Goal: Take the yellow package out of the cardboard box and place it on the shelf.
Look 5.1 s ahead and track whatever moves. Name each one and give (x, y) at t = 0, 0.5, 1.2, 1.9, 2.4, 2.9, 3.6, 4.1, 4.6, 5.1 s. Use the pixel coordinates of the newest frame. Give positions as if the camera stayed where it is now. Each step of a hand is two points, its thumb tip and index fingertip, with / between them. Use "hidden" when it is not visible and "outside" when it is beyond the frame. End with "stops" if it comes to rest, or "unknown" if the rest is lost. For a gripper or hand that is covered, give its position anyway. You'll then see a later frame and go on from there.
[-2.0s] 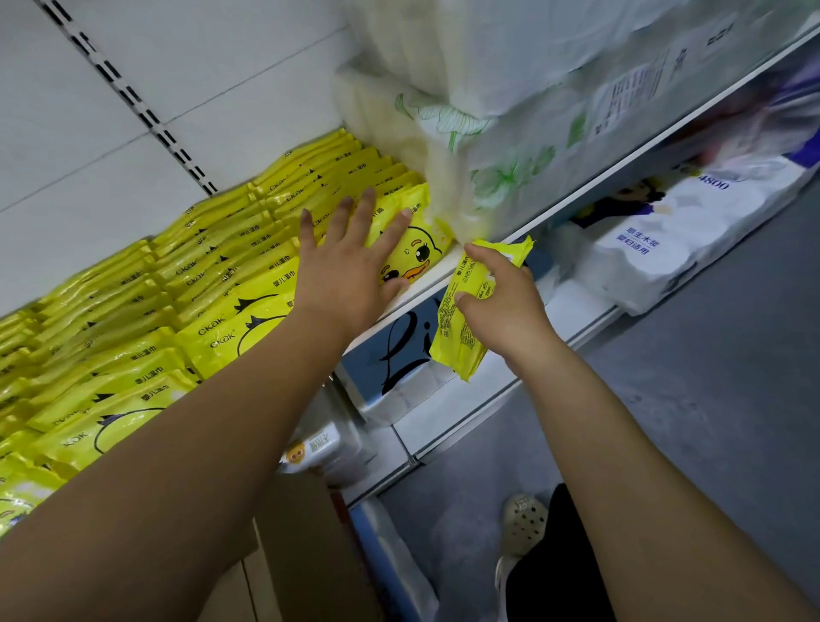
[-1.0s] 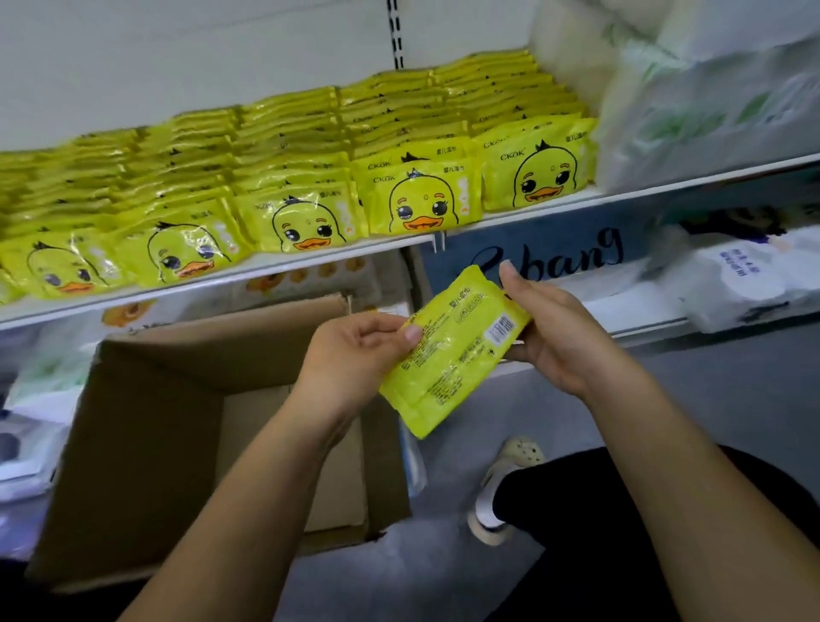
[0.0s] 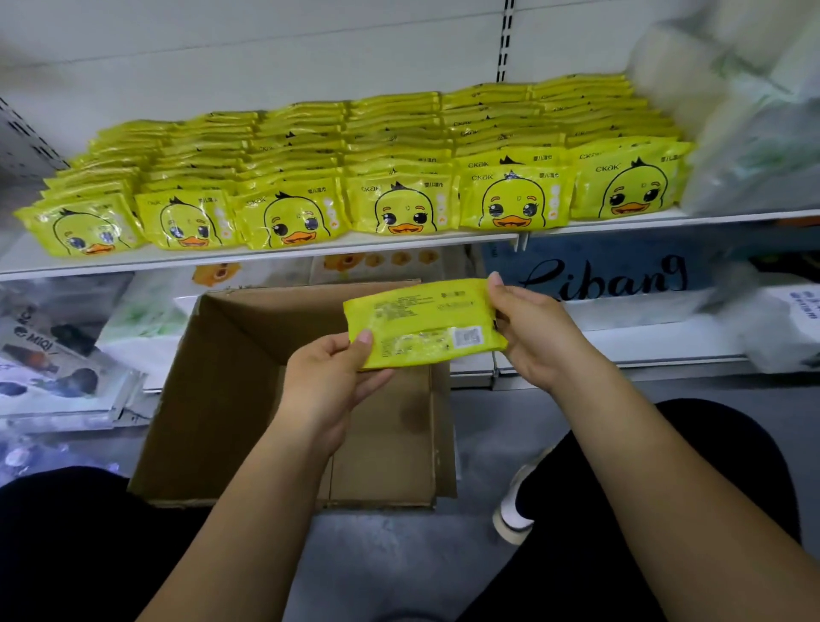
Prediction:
yellow duck wipes package: (423, 323) (346, 332) (321, 421) (256, 383) (298, 243) (366, 171) (367, 163) (368, 164) (395, 145) (395, 145)
left hand: (365, 334)/(376, 340) (316, 343)/(307, 338) (367, 378)/(376, 368) (319, 320)/(309, 309) (343, 266)/(328, 257) (380, 242)/(368, 176) (388, 214)/(379, 135) (388, 228)/(374, 136) (490, 226)/(487, 134) (475, 205)/(475, 125)
right hand: (485, 279)/(468, 294) (430, 293)/(424, 264) (367, 304)/(364, 295) (360, 365)/(375, 344) (394, 274)/(437, 243) (415, 219)/(432, 187) (412, 218)/(403, 133) (423, 235)/(414, 132) (524, 232)/(513, 128) (519, 205)/(506, 117)

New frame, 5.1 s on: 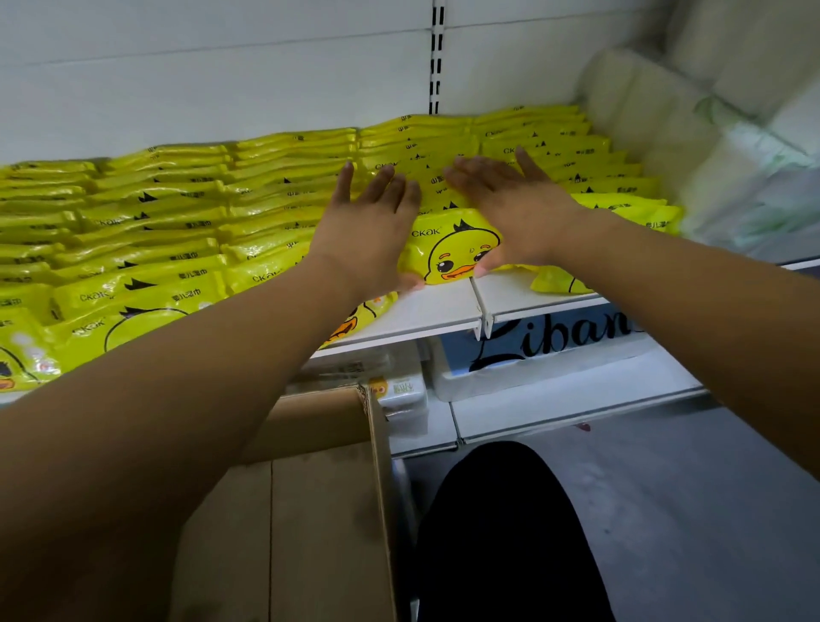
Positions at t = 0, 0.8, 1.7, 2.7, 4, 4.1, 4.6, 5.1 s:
yellow duck wipes package: (275, 276) (275, 276) (381, 326) (480, 267) (441, 259) stops
left hand: (420, 283)/(409, 179) (335, 336)/(298, 210) (362, 327)/(352, 238) (444, 291)/(434, 195) (561, 276)/(552, 160) (543, 277)/(522, 167) (261, 364)/(192, 246) (145, 369)/(80, 252)
right hand: (476, 278)/(449, 168) (407, 327)/(399, 212) (443, 275)/(446, 271) (496, 283)/(480, 184) (626, 281)/(602, 147) (610, 289)/(599, 144) (332, 392)/(296, 247) (177, 368)/(136, 234)

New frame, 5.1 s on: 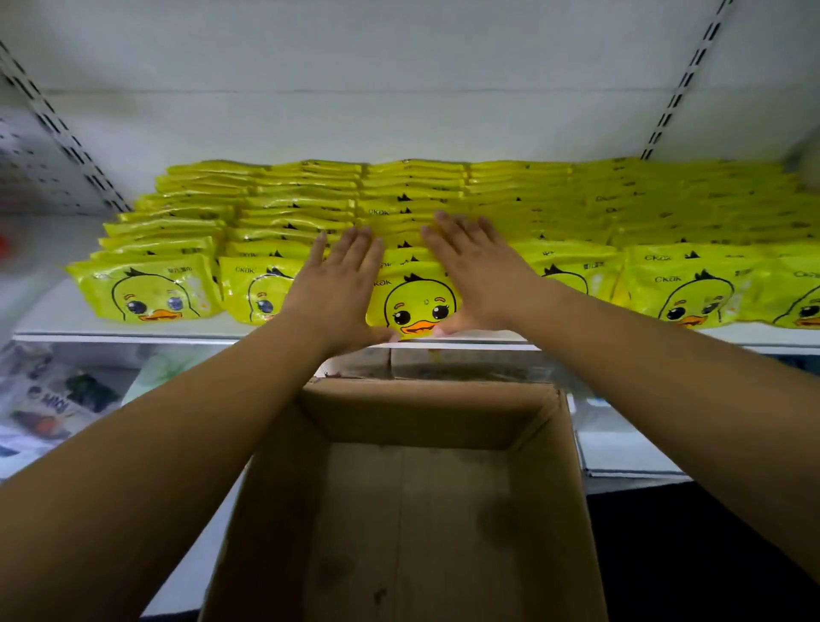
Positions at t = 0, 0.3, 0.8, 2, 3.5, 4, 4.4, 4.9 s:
left hand: (403, 329)/(380, 230) (402, 309)/(386, 215) (402, 308)/(382, 212) (286, 299)/(274, 206) (159, 306)/(123, 203) (267, 310)/(246, 215) (268, 299)/(242, 209) (284, 363)/(226, 273)
right hand: (428, 334)/(423, 222) (429, 309)/(429, 209) (429, 319)/(426, 207) (308, 308)/(280, 206) (174, 300)/(168, 196) (289, 320)/(270, 211) (290, 320)/(268, 209) (344, 382)/(353, 259)

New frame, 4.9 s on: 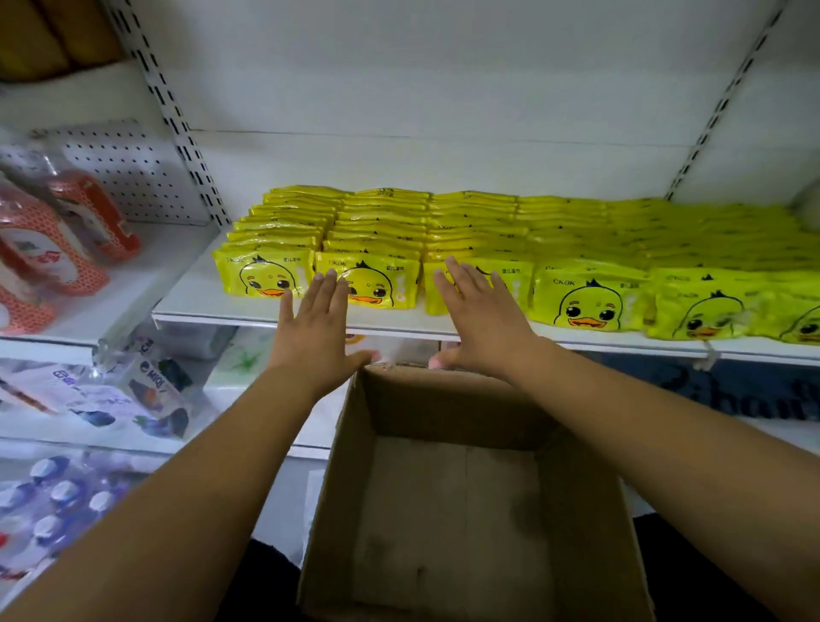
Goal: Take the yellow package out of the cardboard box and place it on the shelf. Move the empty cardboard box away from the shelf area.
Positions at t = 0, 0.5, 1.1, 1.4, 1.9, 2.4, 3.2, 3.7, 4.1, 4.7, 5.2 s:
open brown cardboard box: (461, 500) (464, 508) (459, 516) (441, 537) (171, 609) hidden hidden hidden hidden hidden hidden
left hand: (380, 345)/(340, 272) (374, 496)/(315, 468) (318, 485)/(321, 516) (225, 529)/(244, 565) unknown
right hand: (428, 363)/(439, 267) (522, 481)/(552, 408) (594, 469)/(597, 480) (599, 441)/(603, 463) (302, 387)/(304, 378) outside unknown

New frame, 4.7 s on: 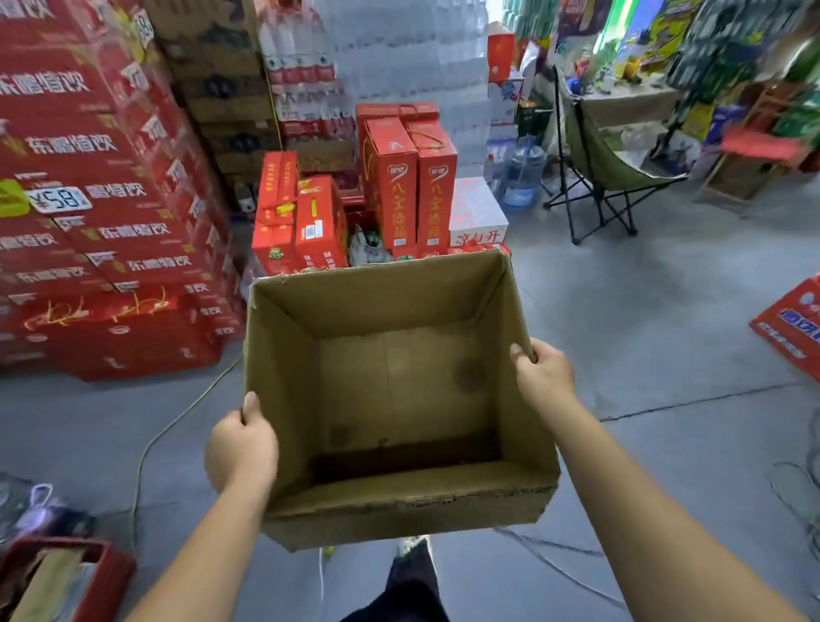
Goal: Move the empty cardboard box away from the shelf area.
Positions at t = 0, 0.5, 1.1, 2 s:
open brown cardboard box: (400, 395) (430, 206) (442, 46) (417, 41)
left hand: (242, 395)/(258, 430) (320, 181)/(319, 212) outside/(354, 16) outside
right hand: (517, 345)/(508, 360) (508, 174)/(521, 174) outside outside

